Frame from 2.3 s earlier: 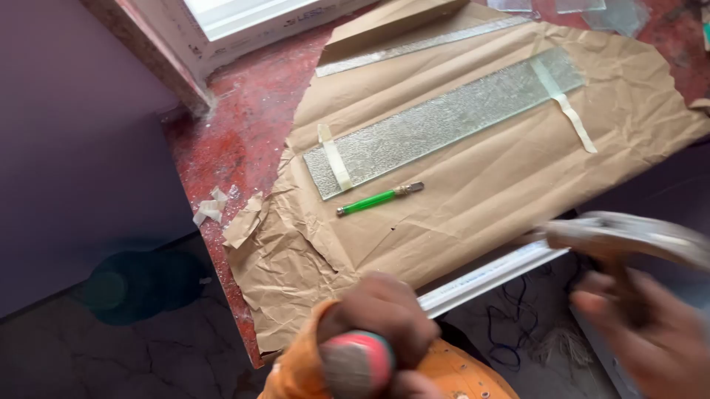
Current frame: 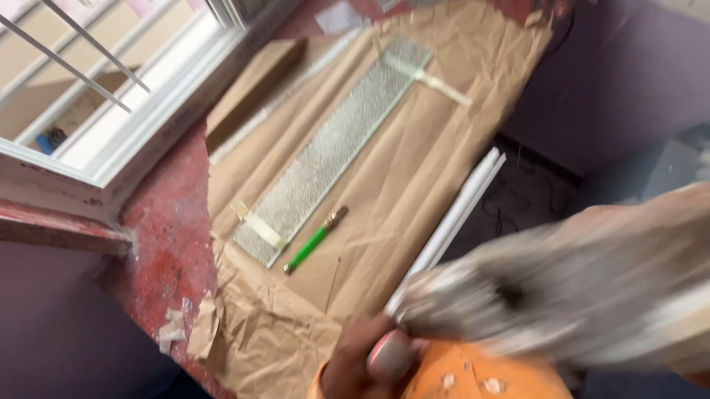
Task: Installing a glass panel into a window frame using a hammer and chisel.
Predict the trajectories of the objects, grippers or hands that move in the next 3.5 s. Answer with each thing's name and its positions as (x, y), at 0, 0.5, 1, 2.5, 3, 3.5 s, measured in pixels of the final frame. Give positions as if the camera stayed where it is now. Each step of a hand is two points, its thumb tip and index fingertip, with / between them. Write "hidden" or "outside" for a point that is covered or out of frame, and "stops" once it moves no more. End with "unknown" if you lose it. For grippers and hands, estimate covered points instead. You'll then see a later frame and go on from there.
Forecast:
claw hammer with dark handle: (555, 294) (465, 229) (527, 248) (465, 242) (444, 233) (448, 234)
chisel with red and black handle: (390, 355) (347, 398) (380, 370) (344, 392) (367, 394) outside
left hand: (422, 346)/(396, 357) (408, 375)/(362, 391) (421, 368)/(392, 368) (395, 390)/(356, 396) outside/(371, 396) (390, 397)/outside
right hand: (631, 314)/(593, 259) (481, 270)/(481, 268) (538, 303)/(527, 279) (455, 271)/(461, 251) (440, 261)/(446, 243) (455, 260)/(461, 239)

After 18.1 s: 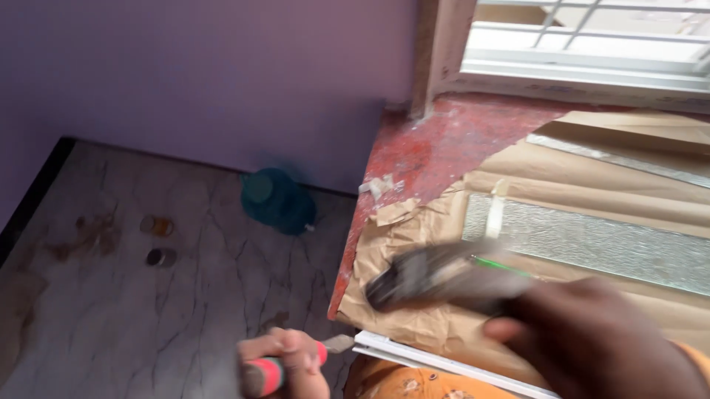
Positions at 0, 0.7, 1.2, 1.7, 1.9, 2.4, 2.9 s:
claw hammer with dark handle: (466, 284) (528, 296) (511, 376) (431, 319) (492, 296) (578, 298) (553, 308)
chisel with red and black handle: (286, 366) (318, 387) (326, 390) (327, 336) (328, 311) (292, 377) (316, 396)
left hand: (284, 338)/(272, 350) (333, 383)/(304, 386) (351, 339)/(338, 362) unknown
right hand: (494, 338)/(480, 296) (540, 338)/(542, 299) outside/(404, 356) (464, 366)/(458, 324) (516, 343)/(502, 298) (575, 327)/(580, 305) (556, 337)/(567, 316)

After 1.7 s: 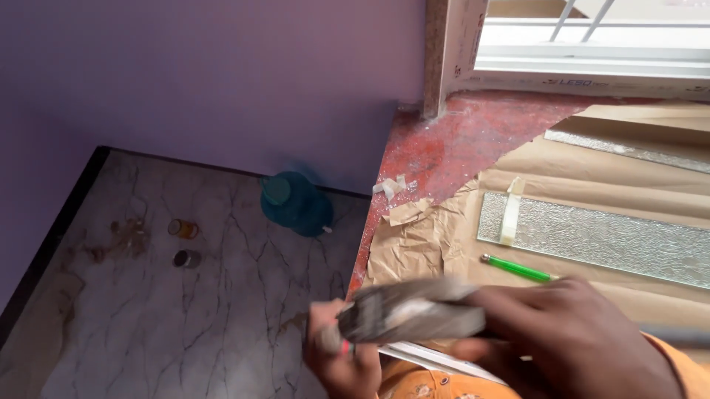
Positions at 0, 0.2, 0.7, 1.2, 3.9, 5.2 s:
claw hammer with dark handle: (438, 314) (501, 289) (593, 291) (567, 302) (397, 286) (502, 268)
chisel with red and black handle: (336, 334) (336, 308) (302, 374) (329, 393) (344, 342) (279, 367)
right hand: (472, 360)/(466, 318) (527, 337)/(512, 292) (590, 320)/(595, 297) (571, 331)/(582, 309) (442, 332)/(424, 279) (533, 299)/(536, 286)

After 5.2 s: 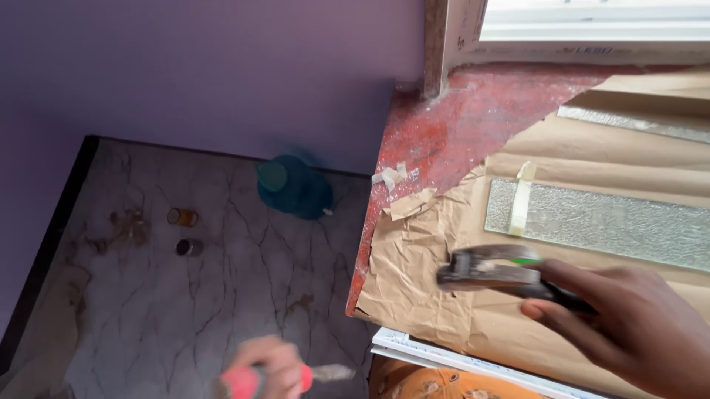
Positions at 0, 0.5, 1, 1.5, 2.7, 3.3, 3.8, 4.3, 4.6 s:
claw hammer with dark handle: (505, 277) (546, 299) (537, 307) (542, 326) (566, 381) (561, 390) outside outside outside
chisel with red and black handle: (272, 381) (352, 347) (346, 353) (350, 367) (341, 367) (338, 383) outside outside outside
left hand: (306, 355)/(304, 355) (376, 342)/(378, 346) (373, 363)/(379, 357) (367, 361)/(374, 345) (356, 375)/(368, 345) (373, 368)/(370, 353) outside/(453, 388) outside outside
right hand: (539, 314)/(542, 296) (560, 338)/(570, 324) (552, 346)/(563, 333) (552, 365)/(565, 354) outside outside/(556, 398) outside outside outside

